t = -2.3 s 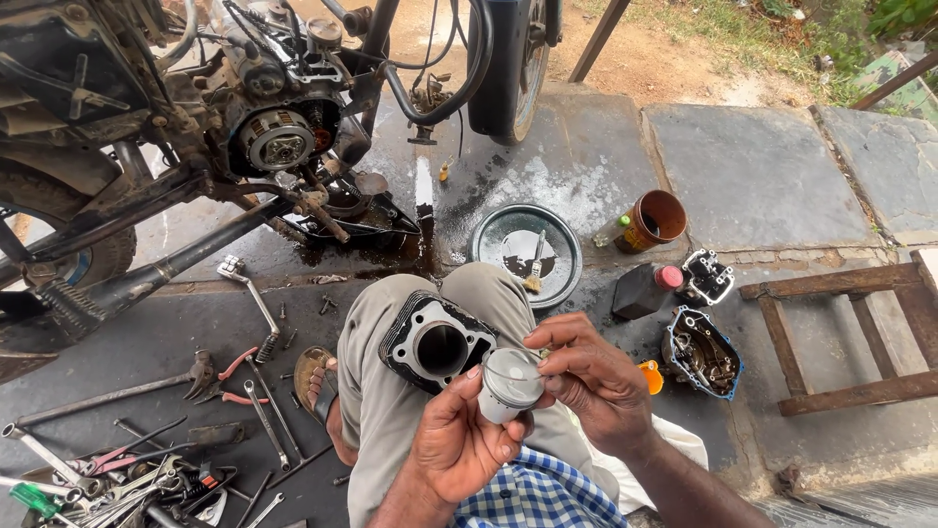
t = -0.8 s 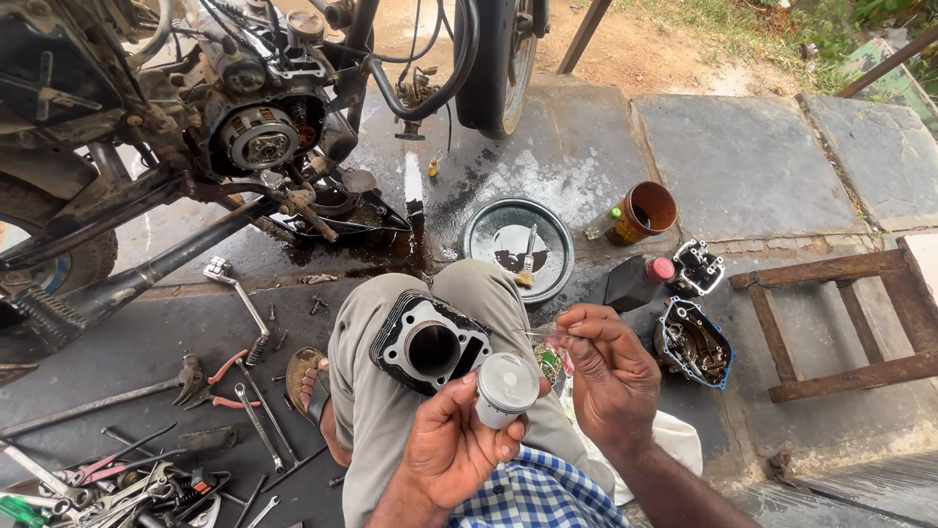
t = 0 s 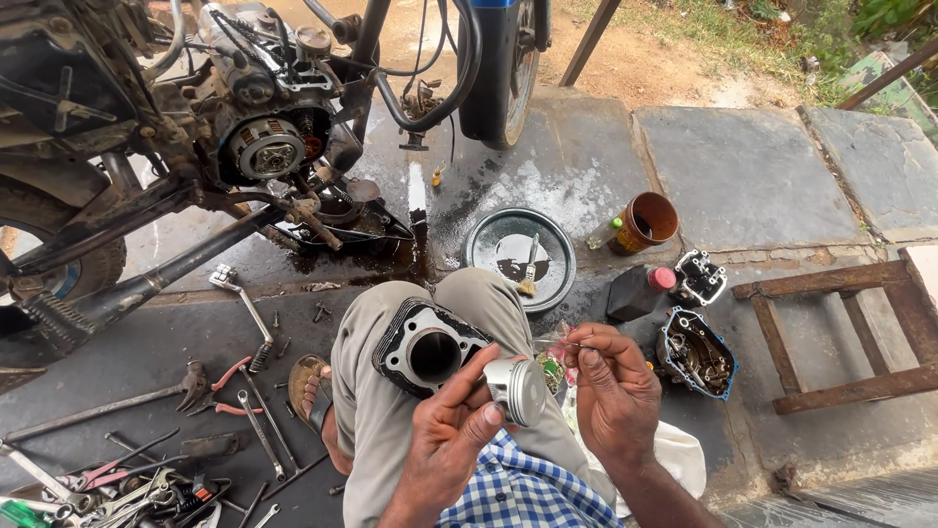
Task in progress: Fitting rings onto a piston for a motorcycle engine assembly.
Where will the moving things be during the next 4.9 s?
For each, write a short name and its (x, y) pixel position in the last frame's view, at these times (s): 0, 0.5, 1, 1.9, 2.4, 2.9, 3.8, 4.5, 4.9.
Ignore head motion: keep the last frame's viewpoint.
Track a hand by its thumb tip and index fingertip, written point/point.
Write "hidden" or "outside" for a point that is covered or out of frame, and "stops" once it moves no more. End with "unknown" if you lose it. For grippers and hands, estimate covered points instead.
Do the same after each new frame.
silver piston: (514, 392) (513, 402) (513, 403) (511, 386) (510, 379) (511, 379) (509, 373) stops
thin metal piston ring: (557, 346) (556, 346) (555, 348) (517, 379) (516, 371) (516, 370) (512, 364) stops
left hand: (495, 408)/(494, 349) (498, 426)/(493, 358) (502, 428)/(499, 364) (475, 377)/(508, 354) (474, 366)/(515, 364) (474, 364)/(511, 373) (474, 362)/(507, 367) stops
right hand: (588, 357)/(588, 345) (587, 359)/(585, 345) (591, 362)/(588, 348) (541, 402)/(546, 393) (535, 400)/(537, 389) (533, 408)/(532, 390) (531, 407)/(529, 382) (531, 400)/(526, 381) (528, 397)/(524, 383)

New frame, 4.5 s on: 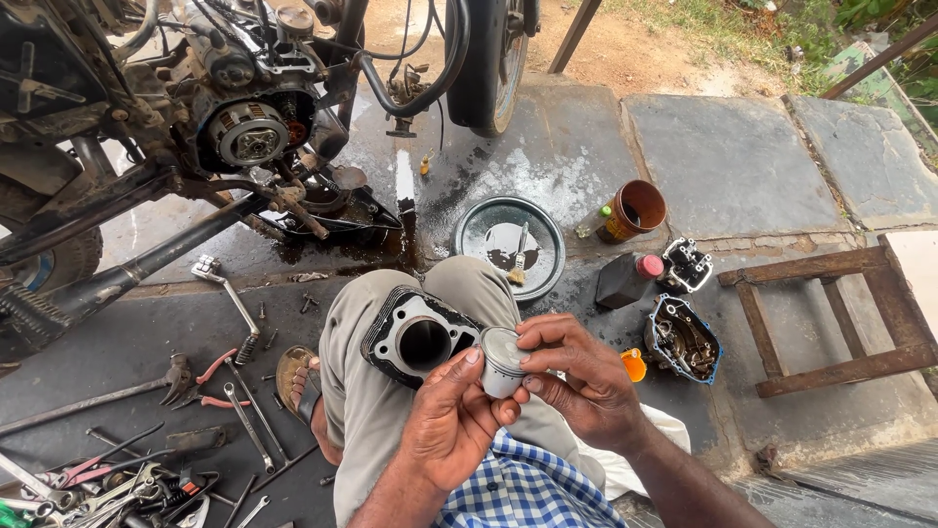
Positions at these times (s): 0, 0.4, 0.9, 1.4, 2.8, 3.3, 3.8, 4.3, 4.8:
left hand: (471, 348)/(505, 355) (471, 347)/(507, 353) (473, 351)/(504, 334) stops
right hand: (527, 389)/(522, 370) (524, 386)/(519, 371) (525, 385)/(521, 370) (525, 389)/(525, 375) (517, 400)/(526, 358) (524, 398)/(532, 344) stops

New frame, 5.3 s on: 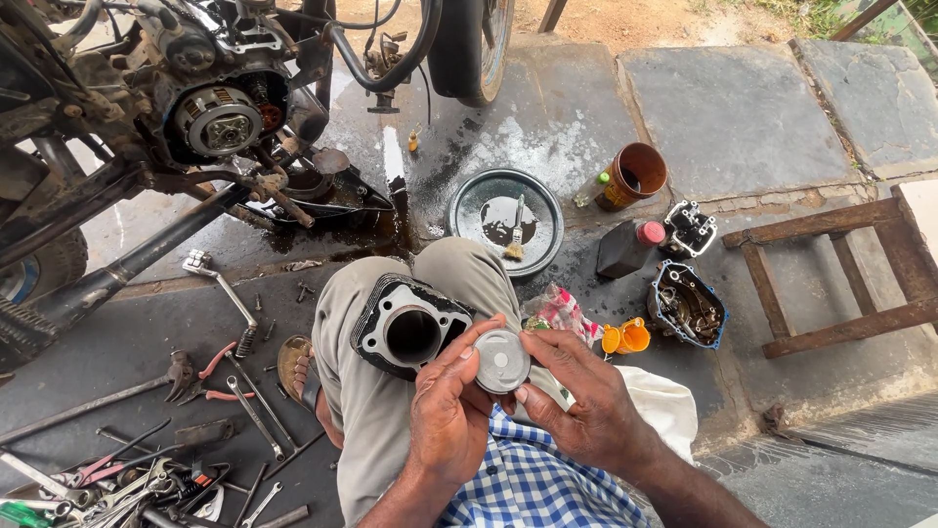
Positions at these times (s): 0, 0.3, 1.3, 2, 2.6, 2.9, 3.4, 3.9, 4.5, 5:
silver piston: (500, 361) (503, 358) (513, 345) (519, 336) (529, 324) (527, 320) (528, 314) (534, 323) (542, 329) (539, 317)
left hand: (466, 351)/(499, 322) (467, 349)/(500, 318) (472, 334)/(509, 311) (506, 359)/(518, 302) (523, 353)/(521, 285) (523, 348)/(513, 284) (523, 346)/(509, 283) (528, 346)/(531, 289) (527, 350)/(539, 298) (524, 341)/(529, 295)
right hand: (520, 394)/(523, 338) (524, 394)/(524, 337) (546, 362)/(536, 319) (555, 358)/(528, 277) (559, 353)/(511, 259) (554, 346)/(515, 247) (546, 343)/(522, 240) (574, 345)/(537, 240) (583, 356)/(533, 246) (560, 358)/(559, 232)

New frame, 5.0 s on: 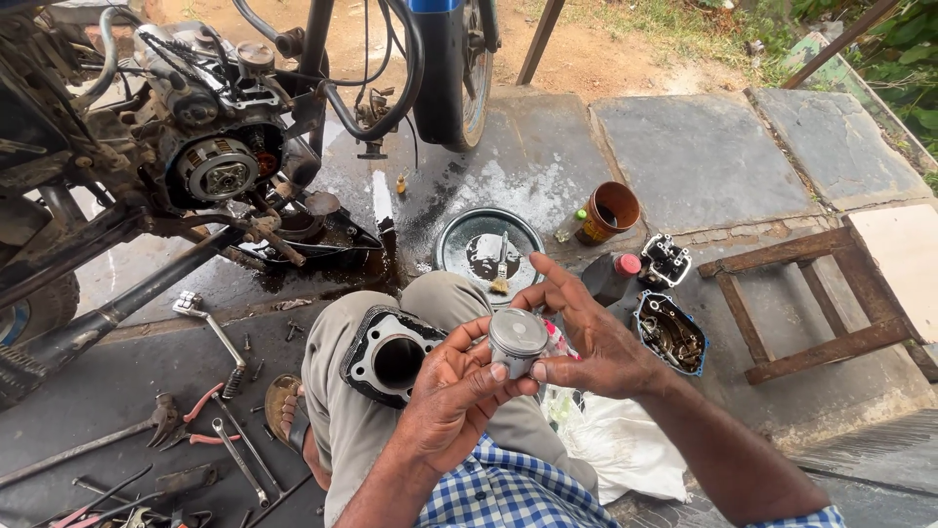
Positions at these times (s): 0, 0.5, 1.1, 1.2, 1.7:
left hand: (501, 362)/(506, 320) (501, 359)/(505, 317) (507, 361)/(499, 314) (507, 360)/(497, 314) (505, 361)/(485, 318)
right hand: (537, 378)/(532, 260) (536, 363)/(547, 275) (534, 358)/(550, 277) (535, 357)/(548, 277) (534, 354)/(538, 318)

